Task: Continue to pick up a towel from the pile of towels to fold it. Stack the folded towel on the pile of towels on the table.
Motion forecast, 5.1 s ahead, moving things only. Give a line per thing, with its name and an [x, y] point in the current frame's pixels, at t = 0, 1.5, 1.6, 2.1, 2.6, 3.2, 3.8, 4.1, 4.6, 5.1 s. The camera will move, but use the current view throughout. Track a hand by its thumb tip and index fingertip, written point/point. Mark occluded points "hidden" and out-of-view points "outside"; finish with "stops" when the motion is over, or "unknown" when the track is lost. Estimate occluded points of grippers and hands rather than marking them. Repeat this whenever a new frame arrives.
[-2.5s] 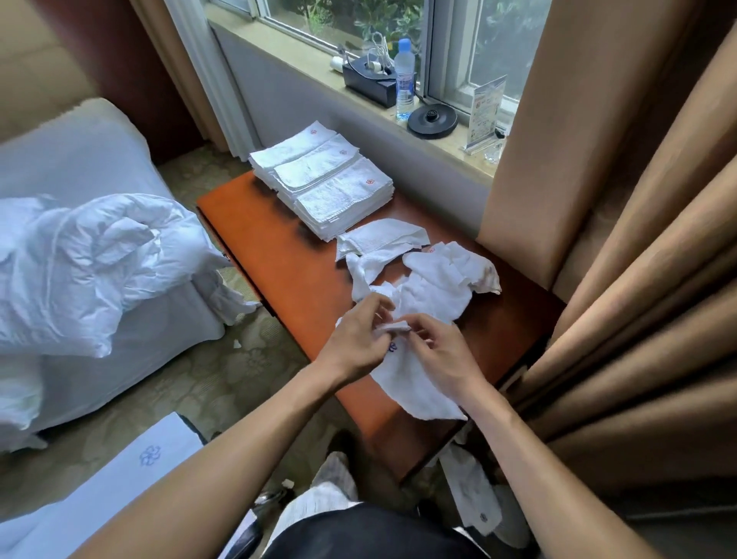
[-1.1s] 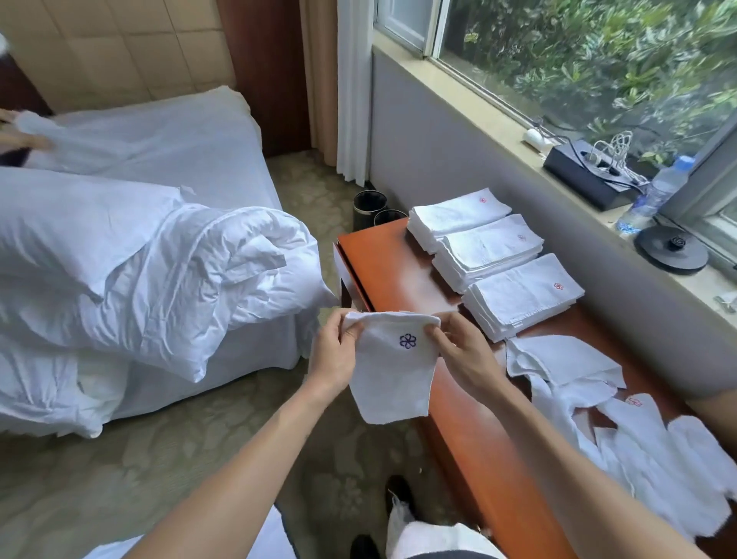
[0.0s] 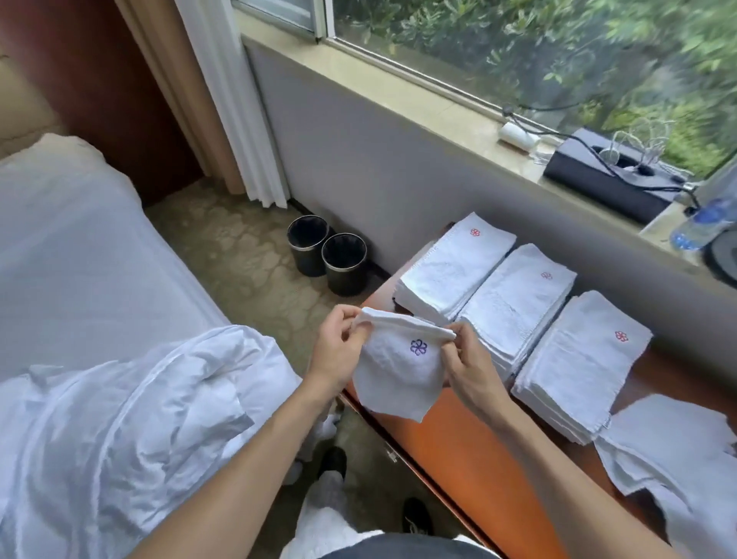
white towel with purple flower: [400, 363] [454, 262] [453, 267] [457, 258] stops
left hand: [368, 319]/[367, 318] [471, 202]/[469, 205] [468, 215]/[464, 212] [425, 263]/[434, 255] [408, 295]/[422, 286] [548, 476]/[577, 459] [702, 548]/[723, 539] [706, 550]/[723, 541] outside outside
right hand: [447, 342]/[440, 342] [516, 232]/[516, 231] [513, 238]/[515, 237] [451, 290]/[457, 282] [441, 324]/[441, 314] outside/[611, 540] outside outside outside outside

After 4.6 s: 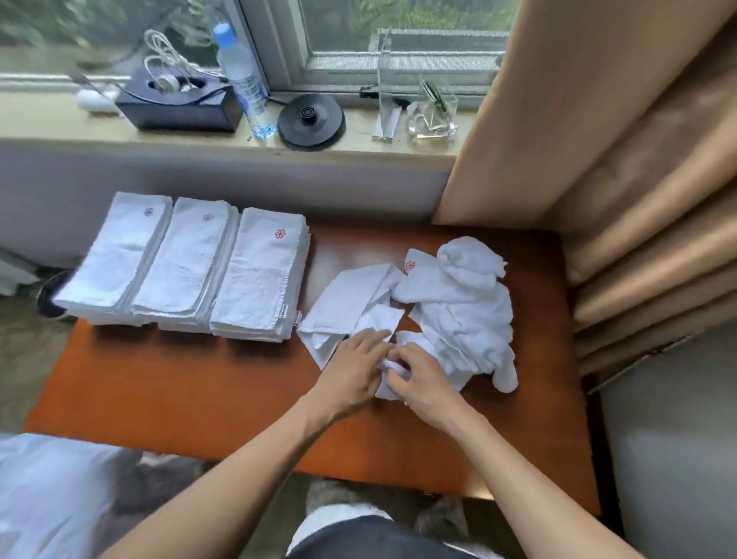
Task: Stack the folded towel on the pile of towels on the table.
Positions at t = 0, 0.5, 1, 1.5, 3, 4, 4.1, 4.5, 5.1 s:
white towel with red flower: [397, 360] [455, 366] [536, 333] [647, 376] [702, 407] [731, 416] [731, 413] [718, 392] [683, 400]
left hand: [373, 368]/[393, 344] [447, 335]/[448, 330] [554, 307]/[556, 311] [699, 308]/[729, 311] outside/[722, 383] outside outside outside [681, 384]/[714, 371]
right hand: [389, 373]/[388, 372] [480, 350]/[488, 351] [559, 334]/[561, 327] [666, 355]/[665, 339] [734, 345]/[727, 320] outside outside outside outside

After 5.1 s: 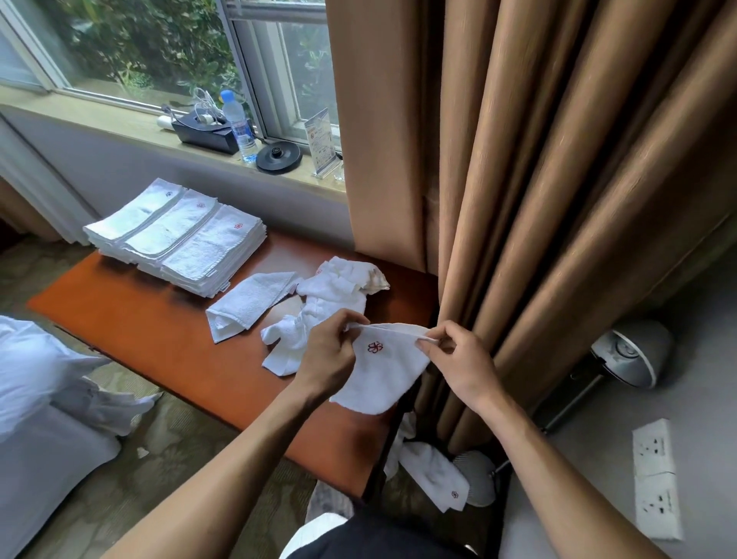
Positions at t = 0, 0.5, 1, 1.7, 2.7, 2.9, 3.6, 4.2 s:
white towel with red flower: [380, 367] [308, 378] [150, 358] [31, 339] outside [27, 250] [114, 203] [175, 228]
left hand: [349, 332]/[367, 326] [268, 337]/[277, 327] [100, 341]/[106, 331] outside outside outside [105, 157]/[107, 161] [179, 183]/[181, 185]
right hand: [416, 343]/[426, 345] [330, 336]/[331, 322] [169, 324]/[171, 322] [41, 296]/[40, 296] [10, 242]/[4, 249] [41, 224]/[44, 234] [135, 173]/[137, 182] [197, 202]/[202, 200]

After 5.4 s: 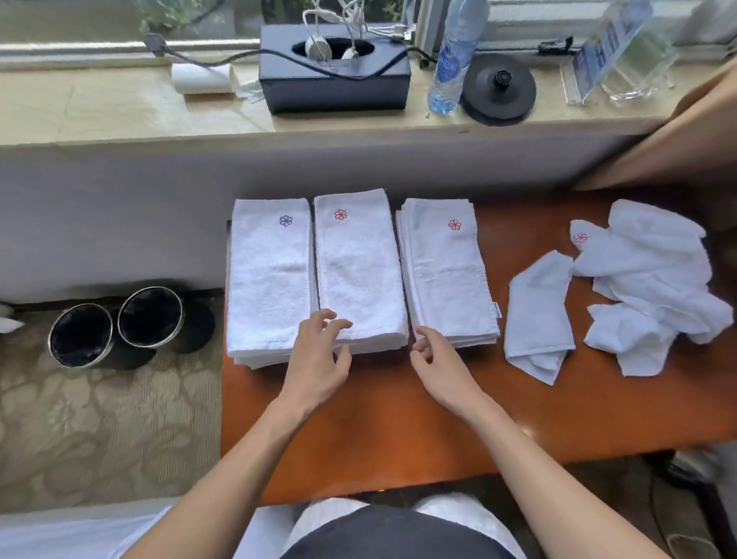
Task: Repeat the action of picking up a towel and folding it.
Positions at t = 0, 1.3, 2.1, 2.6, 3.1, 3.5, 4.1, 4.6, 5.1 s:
white towel with blue flower: hidden [633, 305] [633, 305] [633, 305] [649, 317] [692, 301] outside outside outside
left hand: [344, 348]/[350, 326] outside outside outside/[726, 299] [736, 322]/[713, 292] outside outside outside outside
right hand: [413, 351]/[414, 327] outside outside outside/[736, 290] outside outside outside outside outside

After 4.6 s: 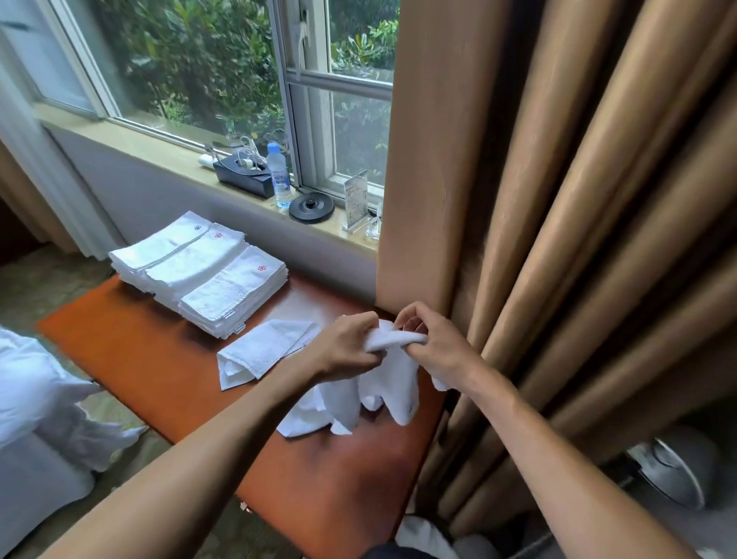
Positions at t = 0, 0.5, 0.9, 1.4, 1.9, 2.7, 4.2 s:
white towel with blue flower: [380, 371] [390, 395] [381, 392] [391, 422] [389, 428] [386, 437] [232, 405]
left hand: [379, 353]/[366, 342] [364, 350]/[374, 350] [363, 352]/[351, 352] [393, 370]/[380, 377] [398, 401]/[393, 379] [384, 408]/[374, 382] [155, 386]/[150, 389]
right hand: [406, 342]/[396, 330] [406, 375]/[411, 358] [416, 385]/[423, 385] [400, 395]/[403, 397] [407, 404]/[411, 394] [404, 414]/[400, 410] [216, 367]/[196, 367]

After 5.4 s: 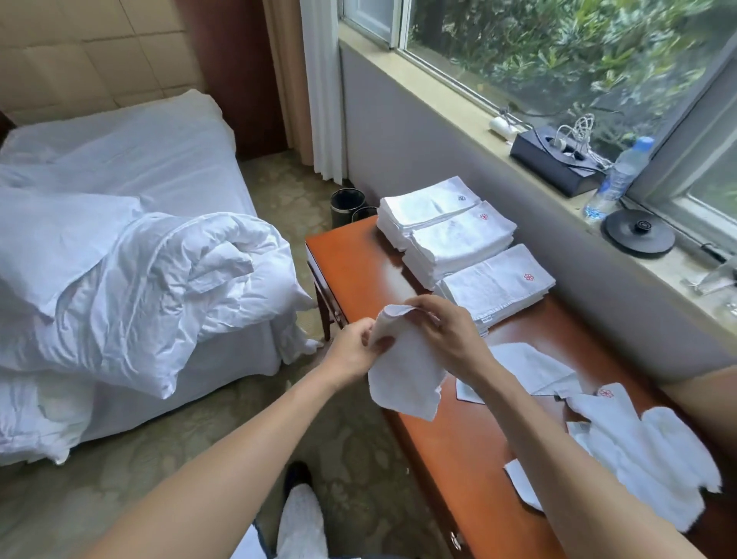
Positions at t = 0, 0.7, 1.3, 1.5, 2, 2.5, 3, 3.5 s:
white towel with blue flower: [405, 363] [330, 277] [350, 221] [361, 199] [367, 183] [397, 181] [430, 171] [442, 188]
left hand: [393, 338]/[383, 340] [315, 260]/[326, 270] [339, 213]/[357, 203] [340, 197]/[365, 188] [350, 168]/[381, 161] [381, 168]/[406, 167] [409, 161]/[428, 157] [428, 175]/[449, 174]
right hand: [415, 314]/[402, 310] [334, 246]/[329, 246] [366, 230]/[358, 228] [374, 214]/[367, 211] [393, 193]/[390, 198] [414, 186]/[436, 181] [438, 183]/[444, 178] [461, 195]/[462, 191]

